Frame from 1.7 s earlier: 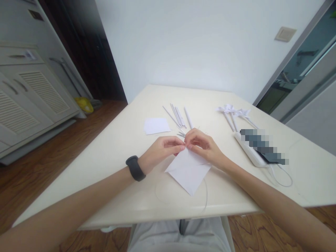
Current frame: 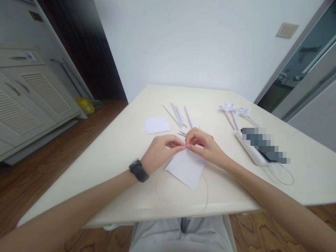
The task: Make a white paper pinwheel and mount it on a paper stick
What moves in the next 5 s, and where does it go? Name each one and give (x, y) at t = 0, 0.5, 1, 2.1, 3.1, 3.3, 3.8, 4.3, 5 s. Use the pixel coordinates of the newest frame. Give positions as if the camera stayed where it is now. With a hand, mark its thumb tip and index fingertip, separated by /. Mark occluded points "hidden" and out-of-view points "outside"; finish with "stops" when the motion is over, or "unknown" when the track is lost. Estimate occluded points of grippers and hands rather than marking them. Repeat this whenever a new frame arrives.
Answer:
white paper square with diagonal slits: (187, 166) (185, 166) (186, 165) (184, 166) (183, 165) (183, 164) (195, 108) hidden hidden
left hand: (186, 146)/(186, 149) (184, 146)/(185, 149) (183, 147)/(185, 149) (182, 148)/(185, 145) (183, 147)/(186, 146) (185, 148)/(187, 144) (197, 75)/(191, 80) unknown
right hand: (188, 146)/(187, 147) (188, 147)/(187, 147) (188, 145)/(187, 147) (186, 145)/(185, 147) (187, 145)/(188, 148) (186, 146)/(188, 148) (199, 74)/(195, 81) unknown

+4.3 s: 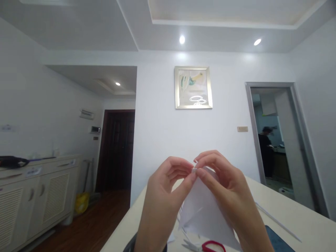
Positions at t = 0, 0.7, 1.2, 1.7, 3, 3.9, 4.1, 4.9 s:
white paper square with diagonal slits: (204, 207) (204, 213) (205, 219) (209, 224) (219, 233) (228, 242) (228, 242) (227, 238)
left hand: (194, 175)/(191, 171) (195, 175)/(197, 175) (194, 180)/(198, 180) (194, 180)/(198, 181) (210, 201)/(197, 189) (207, 200)/(198, 186) (207, 204)/(198, 187) (205, 196)/(201, 195)
right hand: (197, 171)/(197, 172) (203, 176)/(202, 177) (206, 181)/(206, 182) (206, 181)/(206, 182) (208, 199)/(208, 200) (210, 199)/(210, 190) (209, 200)/(210, 187) (212, 194)/(212, 179)

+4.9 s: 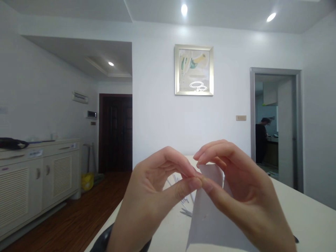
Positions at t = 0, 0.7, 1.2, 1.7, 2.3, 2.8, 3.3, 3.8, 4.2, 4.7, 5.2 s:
white paper square with diagonal slits: (213, 218) (210, 218) (212, 212) (214, 209) (218, 211) (212, 210) (210, 213) (216, 215) (216, 214) (214, 219) (220, 223)
left hand: (196, 180)/(191, 180) (191, 181)/(183, 181) (197, 178)/(190, 176) (196, 181)/(190, 172) (195, 180)/(190, 170) (186, 178)/(173, 172) (187, 177)/(177, 175) (197, 185)/(188, 174) (197, 184)/(189, 173) (198, 186)/(191, 172) (205, 194)/(197, 171)
right hand: (204, 179)/(204, 166) (207, 177)/(206, 163) (204, 179)/(204, 168) (205, 176)/(205, 168) (202, 178)/(202, 167) (205, 177)/(208, 164) (213, 174)/(214, 163) (203, 186)/(202, 172) (205, 184)/(204, 176) (207, 192)/(212, 184) (210, 193)/(220, 185)

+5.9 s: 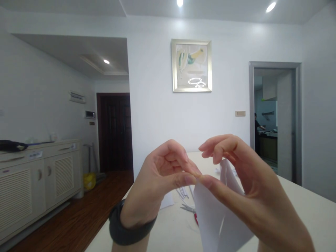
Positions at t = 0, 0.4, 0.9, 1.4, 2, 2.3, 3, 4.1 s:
white paper square with diagonal slits: (222, 211) (214, 208) (207, 197) (207, 197) (203, 185) (202, 186) (201, 182) (194, 182)
left hand: (200, 177)/(184, 165) (193, 176)/(179, 167) (199, 162)/(179, 165) (194, 161)/(174, 167) (196, 160)/(180, 168) (197, 162)/(184, 170) (195, 160)/(182, 166) (183, 154)/(177, 152)
right hand: (207, 175)/(219, 167) (215, 172)/(225, 166) (204, 180)/(205, 164) (203, 173)/(201, 162) (198, 166)/(201, 171) (197, 168)/(200, 170) (197, 167)/(199, 169) (210, 161)/(210, 164)

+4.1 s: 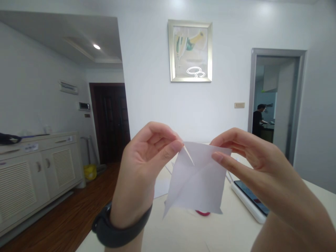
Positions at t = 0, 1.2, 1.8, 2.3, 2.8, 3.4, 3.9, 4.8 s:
white paper square with diagonal slits: (197, 178) (207, 194) (204, 189) (204, 189) (201, 194) (202, 197) stops
left hand: (183, 144)/(175, 142) (200, 156)/(203, 156) (196, 155)/(203, 158) (195, 155)/(203, 160) (191, 156)/(204, 160) (191, 158)/(203, 161) (192, 157)/(203, 159) (195, 163)/(196, 158)
right hand: (216, 153)/(216, 156) (206, 160)/(207, 175) (207, 156)/(208, 166) (203, 158)/(208, 166) (202, 160)/(205, 164) (204, 161)/(204, 164) (203, 162)/(205, 164) (203, 166)/(208, 166)

